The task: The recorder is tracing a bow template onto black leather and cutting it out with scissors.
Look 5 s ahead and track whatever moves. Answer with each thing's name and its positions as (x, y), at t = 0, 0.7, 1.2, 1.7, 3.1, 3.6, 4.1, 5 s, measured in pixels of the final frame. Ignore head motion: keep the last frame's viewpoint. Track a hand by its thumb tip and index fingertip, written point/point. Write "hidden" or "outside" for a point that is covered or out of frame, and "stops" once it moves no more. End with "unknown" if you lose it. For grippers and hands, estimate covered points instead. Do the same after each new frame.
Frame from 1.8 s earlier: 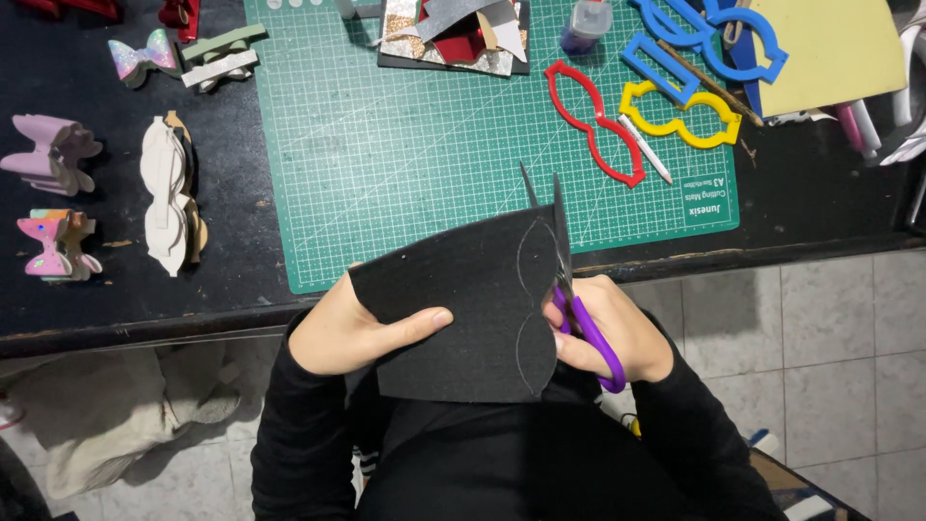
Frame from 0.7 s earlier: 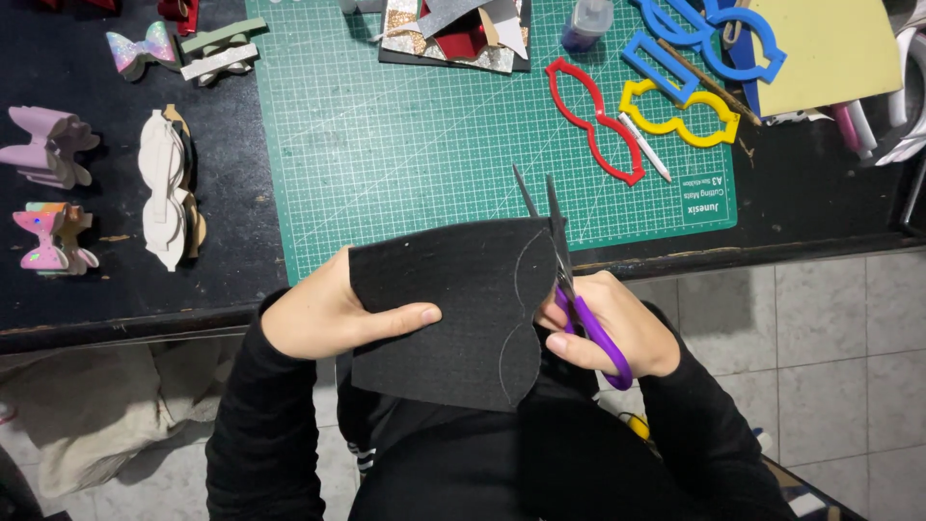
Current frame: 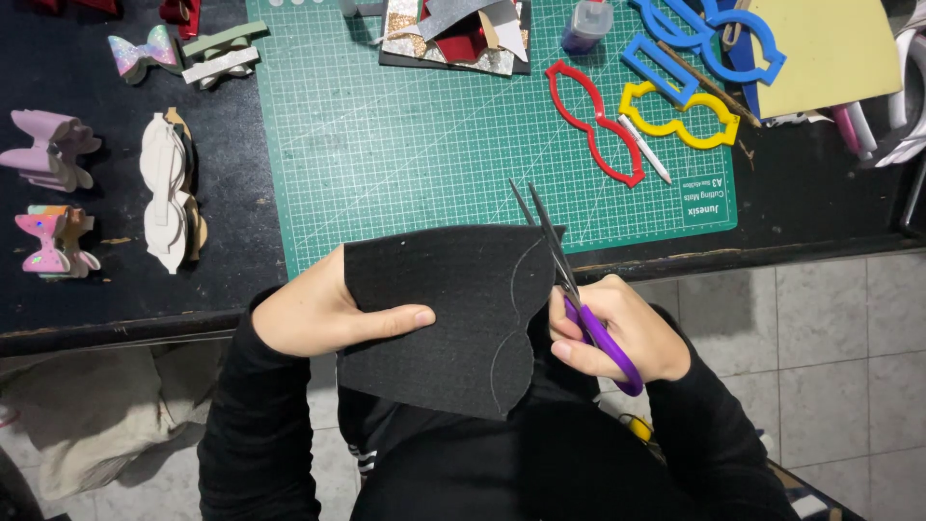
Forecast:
purple-handled scissors: (572, 294) (567, 297) (568, 297) (564, 295) (595, 305) (567, 277) (540, 285) (542, 293)
black leather sheet: (446, 317) (466, 318) (469, 317) (464, 316) (427, 281) (453, 170) (482, 135) (517, 149)
left hand: (427, 321)/(437, 262) (446, 330)/(441, 312) (451, 329)/(448, 311) (447, 328)/(453, 287) (405, 281)/(409, 271) (490, 288)/(470, 234) (493, 233)/(463, 178) (504, 240)/(478, 164)
right hand: (555, 352)/(586, 337) (527, 340)/(536, 325) (528, 330)/(523, 307) (532, 323)/(535, 313) (608, 376)/(625, 338) (533, 333)/(556, 312) (493, 346)/(532, 315) (526, 378)/(539, 324)

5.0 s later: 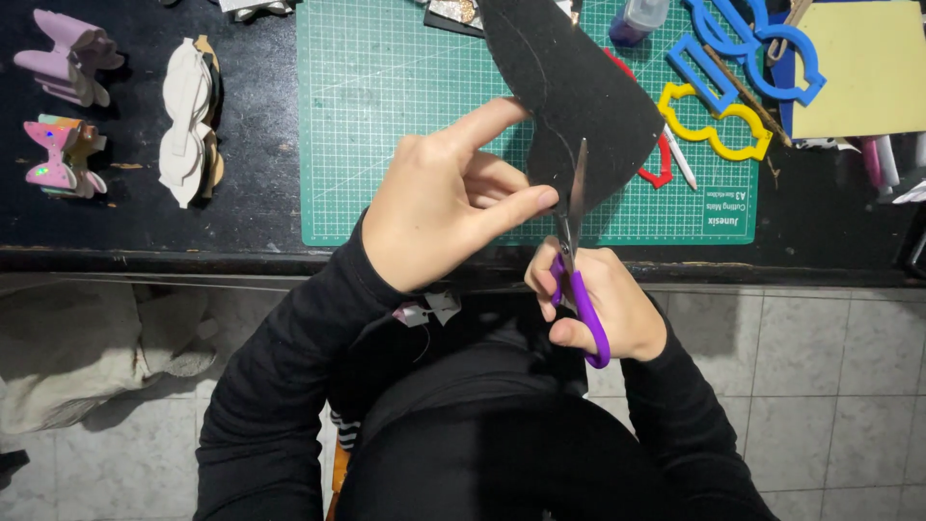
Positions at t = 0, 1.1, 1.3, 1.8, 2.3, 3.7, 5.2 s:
black leather sheet: (576, 104) (582, 108) (583, 113) (568, 96) (567, 99) (580, 113) (588, 141)
left hand: (547, 196)/(530, 117) (547, 198)/(539, 118) (548, 193)/(539, 111) (547, 206)/(509, 183) (547, 210)/(519, 164) (545, 216)/(509, 195) (542, 223)/(515, 185)
right hand: (550, 338)/(558, 295) (541, 329)/(568, 300) (541, 330)/(565, 299) (564, 338)/(555, 299) (560, 330)/(561, 304) (558, 343)/(571, 318) (561, 348)/(577, 320)

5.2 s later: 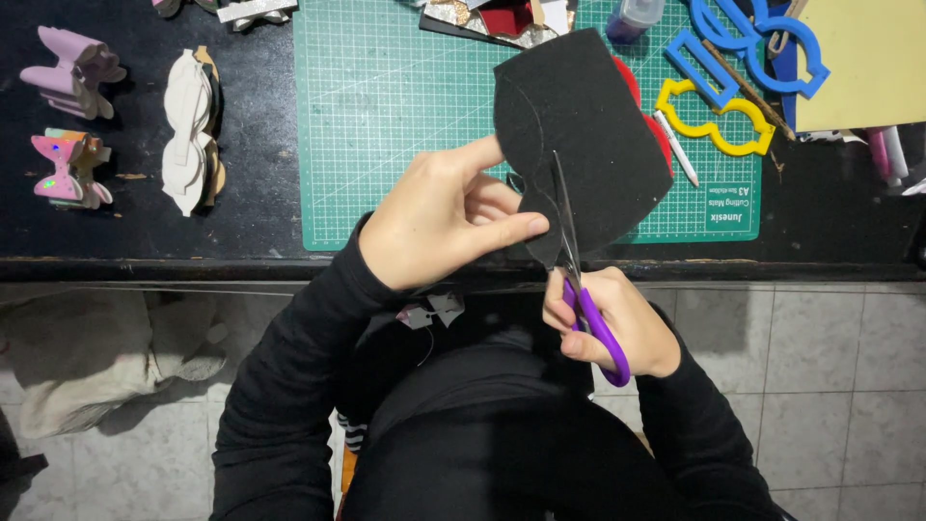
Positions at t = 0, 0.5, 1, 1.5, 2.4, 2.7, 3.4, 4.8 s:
black leather sheet: (582, 142) (581, 138) (585, 150) (586, 146) (595, 163) (595, 169) (589, 165) (601, 170)
left hand: (537, 226)/(510, 187) (540, 230)/(520, 186) (539, 234)/(542, 177) (539, 225)/(552, 163) (538, 231)/(545, 189) (537, 234)/(542, 193) (544, 223)/(561, 134) (547, 236)/(586, 158)
right hand: (558, 350)/(576, 322) (567, 344)/(569, 312) (558, 346)/(577, 319) (559, 345)/(578, 318) (561, 347)/(586, 319) (559, 351)/(588, 324) (572, 352)/(578, 330) (580, 357)/(602, 318)

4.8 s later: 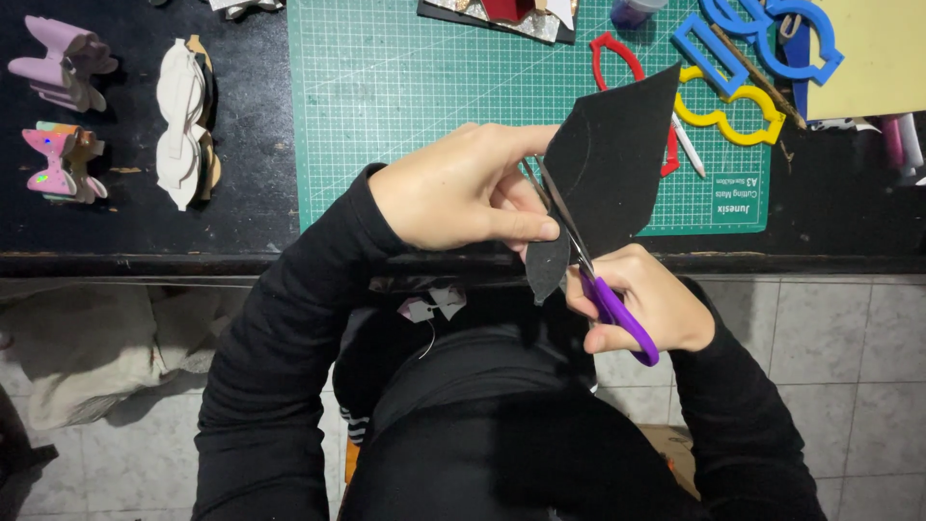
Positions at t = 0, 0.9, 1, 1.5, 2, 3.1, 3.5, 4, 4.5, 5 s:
purple-handled scissors: (590, 272) (546, 297) (542, 298) (538, 314) (540, 313) (558, 313) (560, 317) (561, 312) (562, 281) (564, 283)
black leather sheet: (608, 162) (563, 196) (559, 199) (557, 206) (555, 205) (588, 191) (595, 191) (588, 187) (597, 163) (593, 163)
left hand: (551, 232)/(592, 150) (523, 230)/(513, 167) (516, 232)/(505, 201) (510, 248)/(506, 250) (509, 254)/(507, 255) (535, 236)/(533, 238) (539, 236)/(537, 238) (538, 216)/(537, 214) (544, 220)/(550, 205) (544, 219)/(557, 197)
right hand: (585, 355)/(608, 314) (522, 351)/(539, 327) (519, 354)/(537, 331) (512, 352)/(520, 335) (517, 348)/(526, 334) (528, 353)/(541, 325) (530, 352)/(545, 325) (532, 348)/(546, 325) (555, 351)/(533, 317) (556, 347)/(541, 321)

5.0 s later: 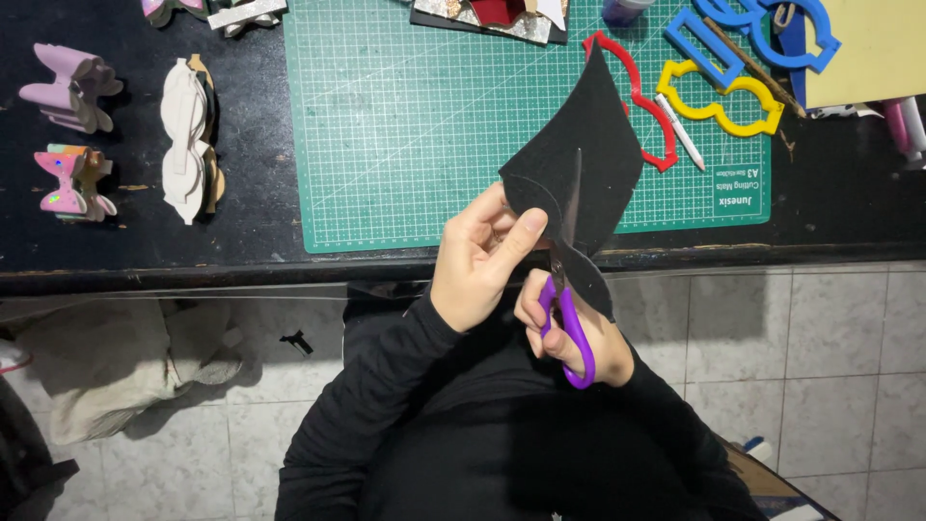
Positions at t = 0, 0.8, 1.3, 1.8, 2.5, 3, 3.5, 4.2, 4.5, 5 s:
purple-handled scissors: (560, 282) (565, 282) (569, 289) (557, 259) (560, 251) (562, 254) (564, 254) (567, 257) stops
black leather sheet: (582, 162) (605, 173) (613, 180) (609, 182) (611, 177) (626, 189) (625, 189) (629, 203) (625, 201) (615, 197)
left hand: (536, 219)/(549, 197) (543, 221)/(557, 202) (541, 220)/(557, 193) (530, 198)/(527, 219) (535, 198)/(524, 220) (544, 208)/(516, 231) (545, 208)/(515, 232) (550, 221)/(535, 236) (548, 220)/(543, 234) (549, 206)/(537, 227)
right hand: (552, 345)/(540, 320) (568, 347)/(552, 315) (567, 351)/(563, 326) (552, 335)/(538, 311) (560, 333)/(556, 314) (571, 339)/(558, 307) (570, 336)/(563, 315) (583, 339)/(550, 306) (576, 334)/(556, 310) (577, 336)/(561, 313)

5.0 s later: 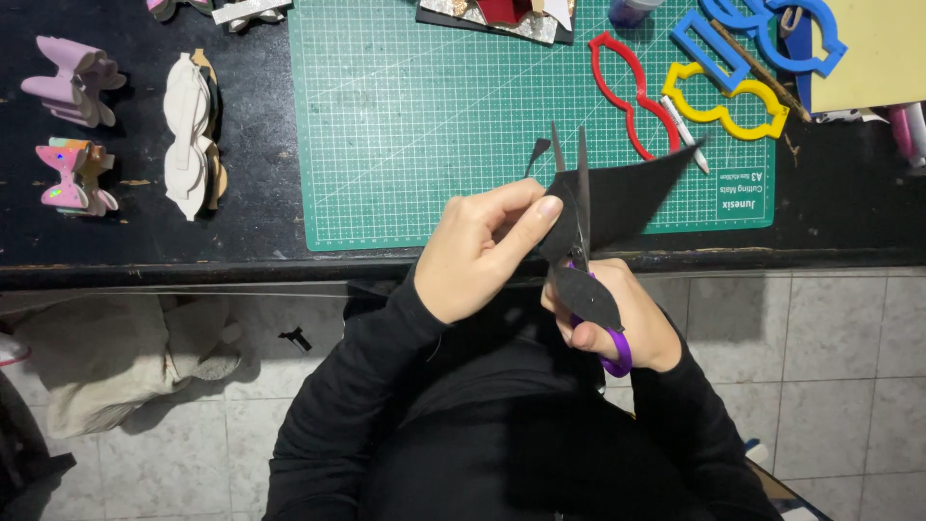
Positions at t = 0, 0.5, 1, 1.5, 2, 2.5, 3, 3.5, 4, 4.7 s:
purple-handled scissors: (577, 259) (577, 261) (581, 263) (582, 268) (584, 270) (582, 267) (571, 268) (560, 256) (537, 202) (641, 181)
black leather sheet: (622, 198) (622, 210) (618, 212) (626, 235) (630, 235) (635, 232) (636, 222) (624, 209) (555, 152) (555, 152)
black leather bow cutout: hidden hidden hidden hidden hidden hidden hidden hidden (499, 194) (198, 119)
left hand: (555, 206)/(542, 228) (553, 219)/(538, 234) (551, 220)/(525, 244) (557, 236)/(546, 253) (556, 236)/(535, 258) (555, 232)/(524, 259) (561, 227)/(544, 260) (550, 216)/(532, 253) (490, 159)/(482, 193) (185, 112)/(174, 108)
right hand: (582, 339)/(564, 315) (592, 343)/(557, 312) (590, 346)/(582, 319) (602, 356)/(564, 310) (592, 355)/(580, 317) (582, 350)/(573, 316) (558, 338)/(541, 311) (541, 313)/(536, 302) (502, 260)/(525, 250) (606, 255)/(611, 246)

